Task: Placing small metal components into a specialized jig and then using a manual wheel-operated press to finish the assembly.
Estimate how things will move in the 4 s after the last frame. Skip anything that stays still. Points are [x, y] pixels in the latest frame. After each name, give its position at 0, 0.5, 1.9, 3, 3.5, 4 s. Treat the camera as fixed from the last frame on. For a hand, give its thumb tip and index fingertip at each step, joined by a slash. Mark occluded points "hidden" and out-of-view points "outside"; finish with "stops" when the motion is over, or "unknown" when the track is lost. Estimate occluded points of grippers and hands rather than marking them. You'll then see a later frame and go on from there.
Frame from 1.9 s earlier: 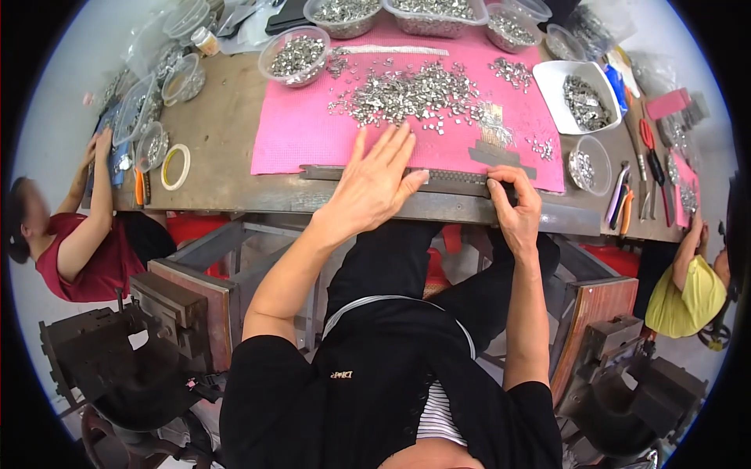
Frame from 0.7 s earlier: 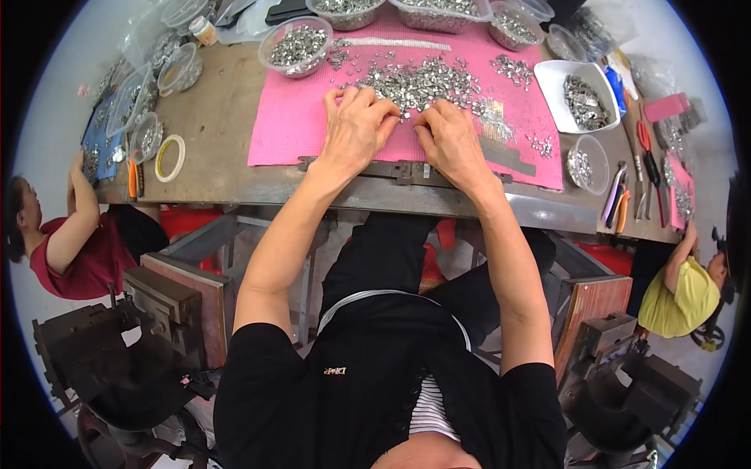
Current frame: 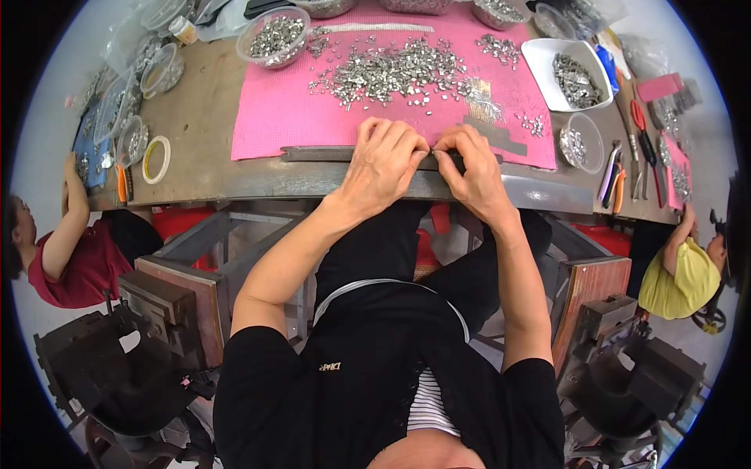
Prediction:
left hand: [420, 153]/[420, 148] [375, 112]/[374, 106] [413, 145]/[412, 140] [362, 110]/[367, 100] [365, 108]/[364, 103] [369, 111]/[366, 107]
right hand: [439, 154]/[443, 147] [432, 145]/[433, 140] [445, 146]/[448, 141] [398, 107]/[383, 93] [404, 109]/[399, 102] [395, 107]/[398, 102]

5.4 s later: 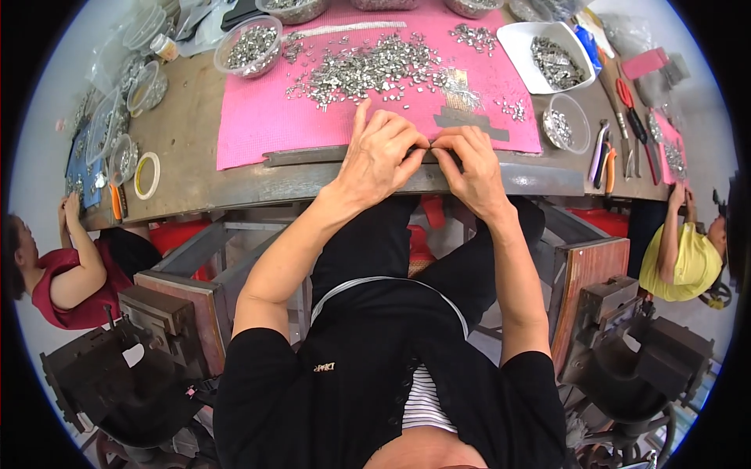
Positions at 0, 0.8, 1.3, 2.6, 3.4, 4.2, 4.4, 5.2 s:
small silver metal link: hidden hidden hidden hidden [394, 107] [400, 136] [399, 144] hidden
small silver metal link: hidden hidden hidden hidden [421, 90] [414, 127] [410, 143] hidden
left hand: [416, 149]/[419, 142] [385, 120]/[391, 95] [369, 110]/[368, 105] [385, 112]/[382, 106] [386, 114]/[384, 109] [392, 139]/[392, 132] [397, 150]/[395, 140] [395, 127]/[395, 100]
right hand: [440, 149]/[443, 143] [418, 114]/[402, 83] [435, 112]/[427, 101] [421, 111]/[425, 108] [423, 93]/[430, 90] [419, 129]/[422, 123] [415, 147]/[419, 138] [412, 109]/[404, 95]

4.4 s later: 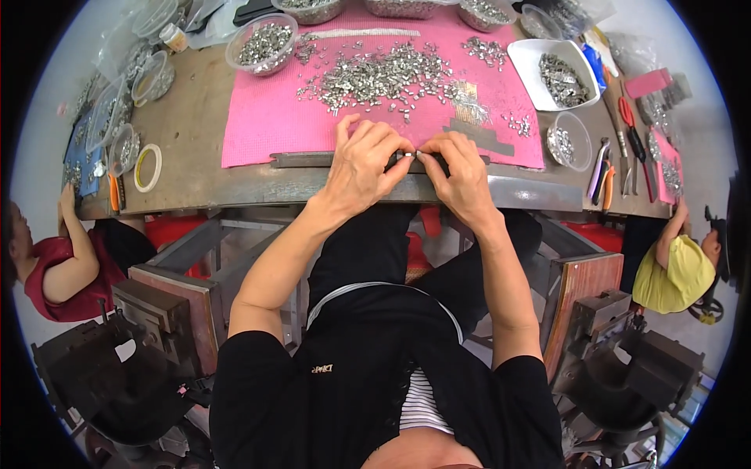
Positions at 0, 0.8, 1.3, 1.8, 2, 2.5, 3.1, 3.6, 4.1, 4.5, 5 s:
left hand: [405, 159]/[404, 150] [405, 136]/[407, 110] [384, 133]/[387, 125] [397, 138]/[399, 130] [396, 137]/[394, 129] [394, 134]/[395, 127] [423, 158]/[422, 149] [404, 114]/[402, 109] [431, 153]/[429, 146] [435, 161]/[435, 151] [427, 161]/[433, 151]
right hand: [423, 157]/[428, 148] [422, 120]/[415, 105] [438, 131]/[429, 123] [418, 128]/[423, 122] [416, 129]/[424, 126] [419, 128]/[423, 123] [437, 160]/[440, 151] [446, 153]/[444, 144] [442, 99]/[445, 96] [449, 114]/[454, 111] [445, 106]/[451, 102]

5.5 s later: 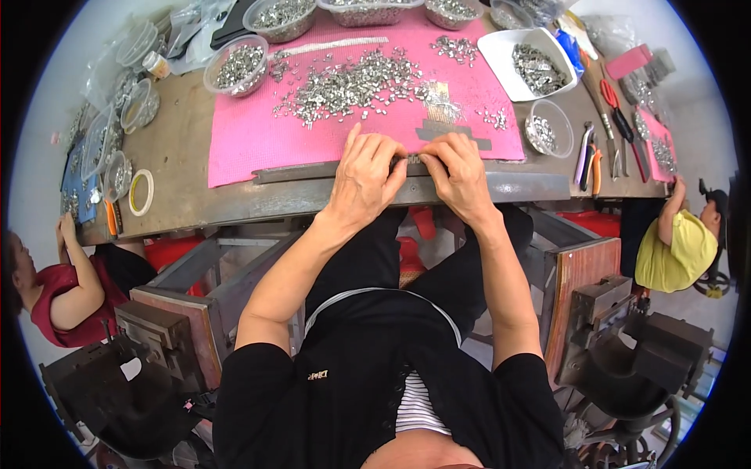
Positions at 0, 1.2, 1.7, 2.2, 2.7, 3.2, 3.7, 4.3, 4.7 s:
long dark metal strip: [303, 171] [303, 171] [303, 171] [310, 170] [345, 187] [410, 167] stops
small silver end link: hidden hidden hidden hidden hidden hidden hidden [460, 62] [463, 80]
left hand: [400, 163]/[400, 153] [379, 148]/[377, 142] [421, 161]/[420, 152] [316, 170]/[309, 150] [358, 188]/[354, 152] [395, 175]/[404, 154] [396, 179]/[404, 146] [399, 178]/[397, 143] [399, 177]/[395, 140]
right hand: [424, 155]/[425, 151] [428, 120]/[431, 119] [438, 155]/[438, 151] [442, 154]/[442, 149] [467, 154]/[468, 149] [455, 173]/[453, 171] [472, 67]/[474, 67] [460, 66]/[463, 65] [463, 83]/[464, 79]

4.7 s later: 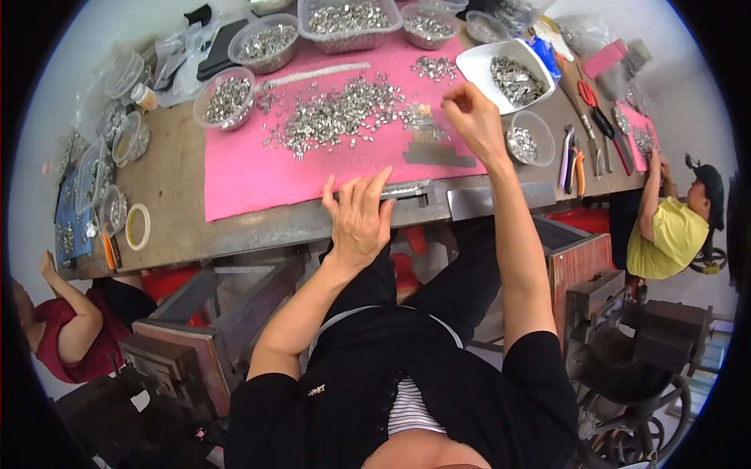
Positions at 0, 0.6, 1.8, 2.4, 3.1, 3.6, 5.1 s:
long dark metal strip: [397, 186] [393, 188] [380, 191] stops
small silver end link: [445, 100] [419, 184] hidden hidden hidden hidden hidden
left hand: [390, 200]/[384, 166] [390, 199]/[384, 164] [364, 87]/[363, 77] [368, 88]/[359, 81] [379, 134]/[380, 130] [374, 157]/[373, 153] [399, 183]/[402, 173]
right hand: [445, 103]/[446, 99] [424, 187]/[424, 180] [396, 86]/[394, 79] [400, 128]/[403, 125] [408, 158]/[412, 152] [408, 159]/[405, 154] [432, 175]/[434, 173]

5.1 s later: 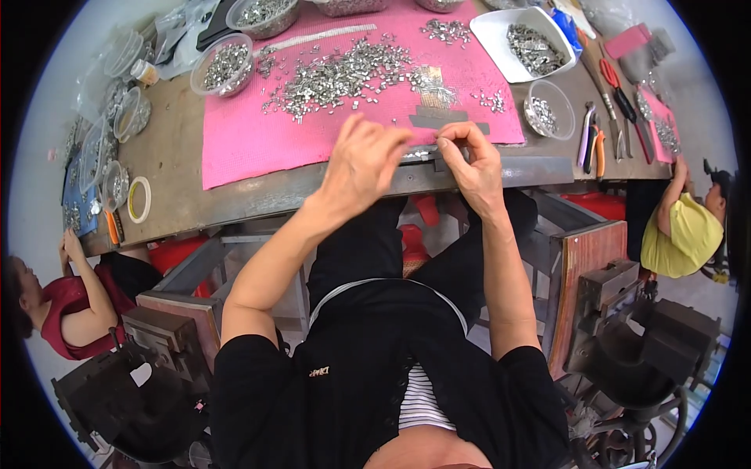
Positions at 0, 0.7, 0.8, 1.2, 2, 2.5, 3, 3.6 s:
thin metal pins: hidden hidden hidden hidden [413, 87] [413, 88] [442, 92] [441, 95]
left hand: [404, 148]/[407, 137] [400, 124]/[398, 120] [400, 128]/[398, 125] [396, 131]/[394, 126] [400, 148]/[398, 143] [399, 149]/[398, 142] [402, 142]/[404, 136] [412, 87]/[419, 86]
right hand: [439, 140]/[442, 139] [419, 154]/[421, 149] [418, 158]/[416, 152] [431, 107]/[428, 102] [414, 93]/[417, 90] [418, 94]/[419, 89] [451, 104]/[451, 99] [445, 105]/[446, 101]

